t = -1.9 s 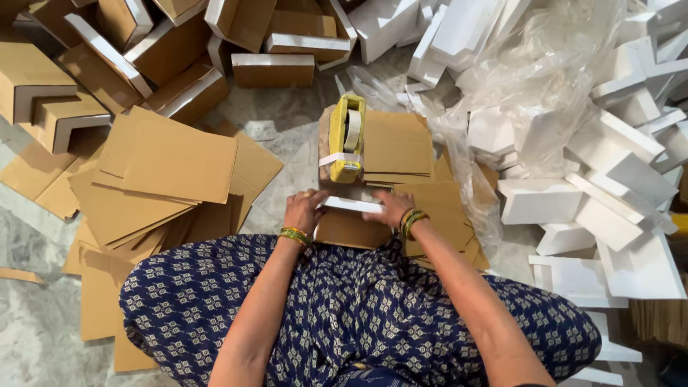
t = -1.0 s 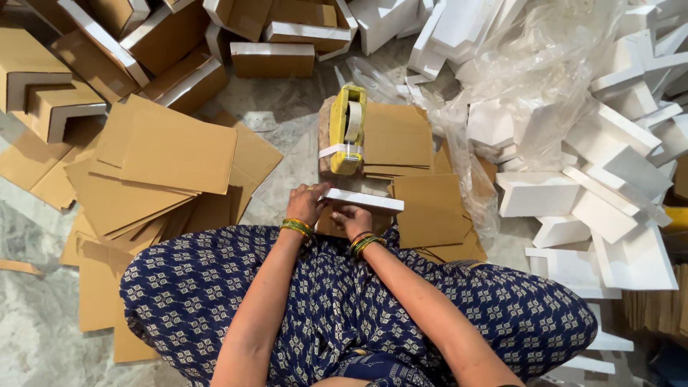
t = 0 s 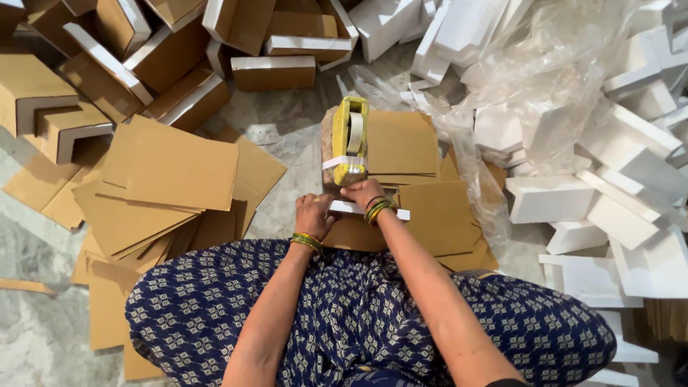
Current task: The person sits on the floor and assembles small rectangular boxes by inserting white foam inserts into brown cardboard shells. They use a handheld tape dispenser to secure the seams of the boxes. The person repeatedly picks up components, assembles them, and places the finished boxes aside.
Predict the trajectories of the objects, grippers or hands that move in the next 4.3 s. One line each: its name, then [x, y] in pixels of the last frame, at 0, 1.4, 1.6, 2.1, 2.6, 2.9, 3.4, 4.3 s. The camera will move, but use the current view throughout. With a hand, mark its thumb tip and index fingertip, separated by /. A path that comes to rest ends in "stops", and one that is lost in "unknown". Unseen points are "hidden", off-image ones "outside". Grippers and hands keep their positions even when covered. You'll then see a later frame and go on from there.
taped cardboard and foam corner piece: [363, 225] [355, 222] [350, 191] [372, 195] [366, 212] [362, 219] [362, 207] hidden
left hand: [335, 215]/[332, 200] [335, 223]/[332, 205] [302, 196]/[311, 180] [326, 204]/[331, 193] [337, 217]/[333, 206] [335, 222]/[324, 209] [290, 193]/[252, 168] [290, 236]/[314, 192]
right hand: [341, 192]/[347, 193] [356, 179]/[357, 178] [407, 167]/[406, 171] [428, 176]/[416, 174] [410, 203]/[413, 173] [399, 212]/[401, 189] [401, 202]/[402, 185] [403, 204]/[391, 160]

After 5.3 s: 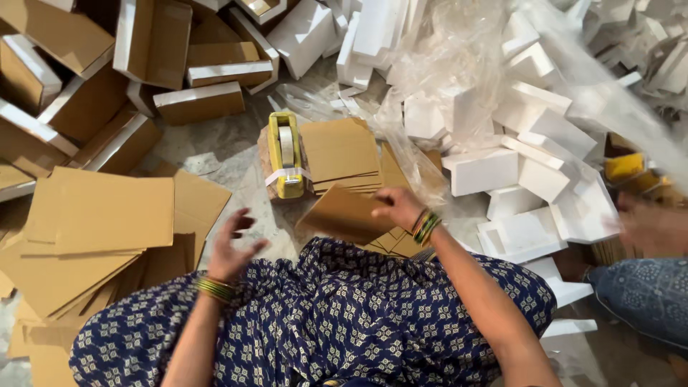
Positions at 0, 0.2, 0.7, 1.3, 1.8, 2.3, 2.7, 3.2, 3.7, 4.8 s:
creased brown cardboard sheet: [346, 215] [314, 234] [242, 202] [234, 203] [245, 212] [254, 207] [266, 204] [273, 202] [277, 199] [272, 210]
white L-shaped foam insert: [480, 171] [480, 171] [480, 171] [478, 142] [329, 213] [302, 231] [286, 244] [277, 248] [276, 238] [274, 235]
left hand: [265, 240]/[247, 210] [290, 254]/[292, 230] [224, 231]/[218, 222] [212, 224]/[207, 214] [232, 221]/[222, 207] [243, 222]/[248, 206] [262, 245]/[254, 211] [254, 244]/[250, 210] [253, 238]/[252, 213] [262, 232]/[245, 216]
right hand: [374, 214]/[375, 201] [347, 231]/[345, 221] [443, 173]/[456, 156] [510, 143]/[523, 130] [392, 175]/[391, 166] [347, 210]/[347, 195] [329, 221]/[326, 195] [325, 241]/[324, 213] [319, 229]/[326, 216] [318, 215]/[313, 198]

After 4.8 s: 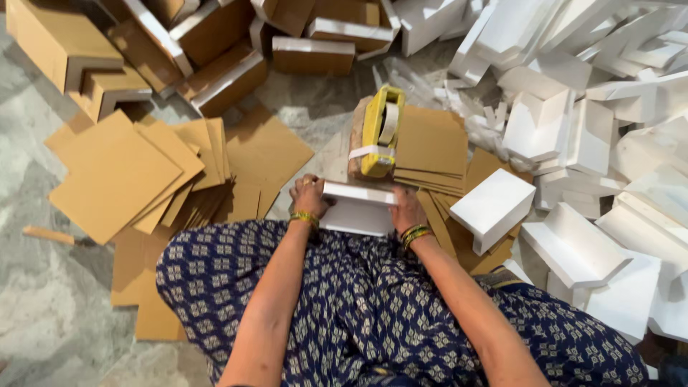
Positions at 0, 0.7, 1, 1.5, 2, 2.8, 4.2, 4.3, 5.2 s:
creased brown cardboard sheet: [360, 185] [361, 179] [358, 178] [365, 178] [366, 172] [368, 174] [354, 184] stops
white L-shaped foam insert: [358, 209] [356, 202] [352, 202] [357, 204] [360, 200] hidden [353, 191] stops
brown cardboard sheet: [114, 176] [114, 176] [117, 179] [123, 183] [98, 124] [369, 215] [362, 205] [365, 203] [365, 213]
left hand: [334, 201]/[325, 181] [209, 175]/[191, 129] [125, 236]/[106, 180] [197, 186]/[153, 176] [56, 128]/[48, 106] [329, 209]/[323, 199] [326, 189]/[325, 182] [326, 190]/[325, 181] [383, 205]/[363, 168]
right hand: [391, 207]/[394, 189] [385, 205]/[395, 185] [383, 205]/[392, 188] [386, 206]/[402, 173] [386, 204]/[406, 174] [390, 225]/[396, 215] [371, 208]/[378, 187] [372, 205]/[380, 187] [373, 206]/[381, 194]

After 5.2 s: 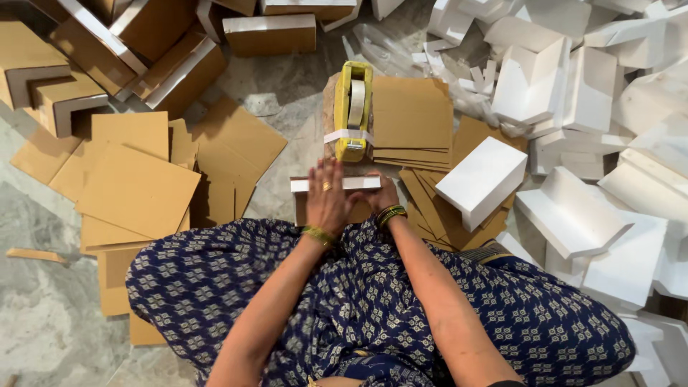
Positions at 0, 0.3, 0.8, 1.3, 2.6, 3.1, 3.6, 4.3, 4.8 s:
creased brown cardboard sheet: [335, 177] [331, 178] [329, 178] [326, 180] [333, 188] [349, 176] [370, 172] [372, 172] [382, 174]
white L-shaped foam insert: [335, 184] [331, 186] [329, 186] [327, 188] [334, 195] [346, 183] [371, 179] [374, 181] [382, 181]
brown cardboard sheet: [335, 210] [328, 210] [327, 210] [324, 212] [330, 219] [348, 208] [367, 203] [370, 204] [375, 202]
left hand: [362, 194]/[335, 159] [356, 192]/[354, 173] [354, 194]/[350, 179] [351, 194]/[348, 180] [358, 210]/[349, 186] [376, 196]/[371, 172] [341, 187]/[346, 168] stops
right hand: [358, 193]/[365, 180] [357, 190]/[362, 179] [372, 139]/[373, 133] [362, 212]/[363, 206] [365, 180]/[363, 181] [399, 187]/[388, 172] [408, 184]/[395, 166] [369, 127]/[372, 125] [356, 202]/[360, 199]

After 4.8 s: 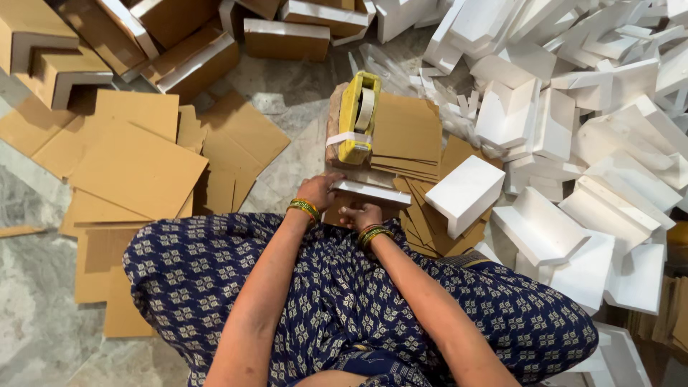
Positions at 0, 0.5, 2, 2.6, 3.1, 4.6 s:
creased brown cardboard sheet: [372, 186] [375, 190] [369, 187] [367, 165] [321, 174] [326, 178]
white L-shaped foam insert: [372, 192] [375, 197] [364, 192] [373, 148] [321, 181] [322, 184]
brown cardboard sheet: [363, 212] [366, 214] [361, 212] [366, 188] [314, 203] [318, 206]
left hand: [334, 194]/[343, 174] [334, 198]/[342, 180] [339, 198]/[342, 174] [350, 182]/[334, 153] [336, 187]/[344, 176] [342, 193]/[345, 178]
right hand: [344, 211]/[348, 208] [351, 214]/[355, 213] [356, 172]/[364, 180] [381, 178]/[391, 178] [379, 150]/[380, 150] [358, 171]/[358, 170]

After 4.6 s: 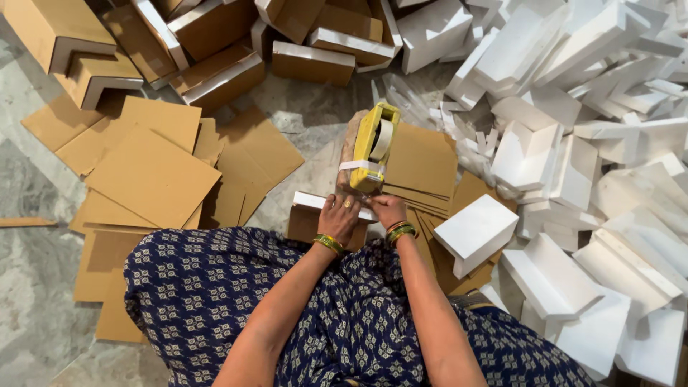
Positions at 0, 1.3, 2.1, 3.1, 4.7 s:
creased brown cardboard sheet: [335, 200] [368, 209] [382, 212] [373, 219] [378, 208]
white L-shaped foam insert: [331, 206] [369, 215] [382, 219] [370, 224] [376, 212]
brown cardboard sheet: [326, 228] [360, 236] [371, 235] [362, 243] [367, 232]
left hand: [350, 217]/[354, 203] [338, 215]/[346, 200] [348, 218]/[353, 199] [342, 225]/[348, 207] [199, 168]/[195, 167]
right hand: [368, 195]/[369, 194] [390, 232]/[397, 211] [350, 233]/[350, 231] [355, 201]/[361, 202] [376, 221]/[377, 199]

